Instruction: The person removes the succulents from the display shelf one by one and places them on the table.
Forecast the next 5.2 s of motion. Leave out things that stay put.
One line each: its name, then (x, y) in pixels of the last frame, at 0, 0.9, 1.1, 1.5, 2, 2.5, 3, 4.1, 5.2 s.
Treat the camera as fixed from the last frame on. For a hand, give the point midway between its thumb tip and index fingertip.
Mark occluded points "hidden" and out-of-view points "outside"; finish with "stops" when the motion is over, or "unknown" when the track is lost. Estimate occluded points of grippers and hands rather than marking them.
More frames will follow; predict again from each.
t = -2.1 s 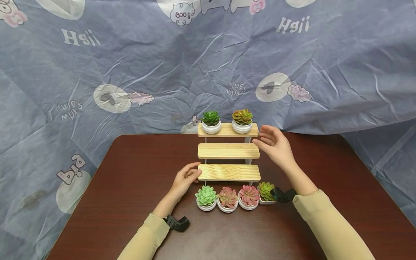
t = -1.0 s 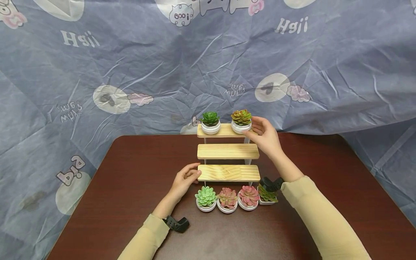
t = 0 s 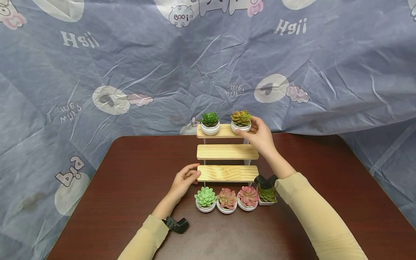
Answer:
yellow-green succulent with reddish tips in round white pot: (241, 122) (251, 127) (255, 130) (260, 135) (267, 142) (269, 149) (272, 156) (276, 168) (275, 173)
right hand: (247, 123) (257, 128) (260, 131) (265, 136) (272, 145) (275, 152) (278, 157) (282, 170) (281, 175)

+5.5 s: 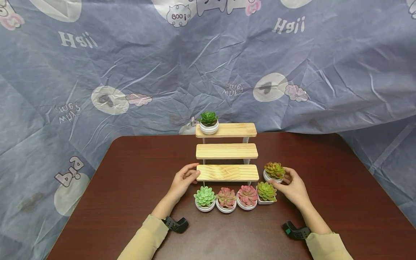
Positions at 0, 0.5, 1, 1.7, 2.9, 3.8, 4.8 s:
right hand: (281, 174) (281, 174) (282, 171) (279, 157) (258, 141) (241, 134) (223, 125)

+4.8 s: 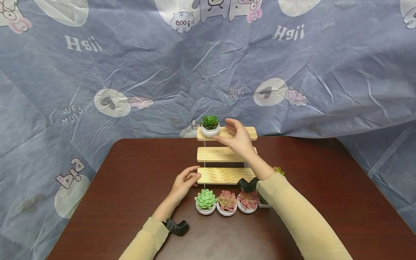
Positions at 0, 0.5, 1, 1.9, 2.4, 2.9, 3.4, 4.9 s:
dark green succulent in round white pot: (210, 126) (210, 126) (210, 126) (216, 131) (222, 135) (232, 142) (246, 149) (284, 166)
right hand: (225, 128) (217, 127) (216, 126) (221, 132) (227, 137) (237, 144) (251, 152) (290, 170)

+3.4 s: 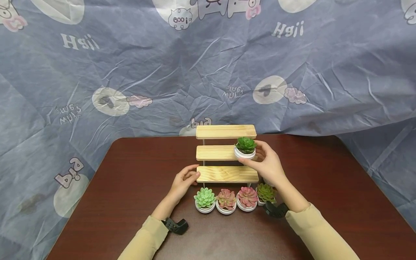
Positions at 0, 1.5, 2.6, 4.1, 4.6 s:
dark green succulent in round white pot: (245, 148) (284, 165) (299, 176) (293, 183) (293, 183)
right hand: (250, 151) (289, 168) (304, 179) (299, 185) (301, 183)

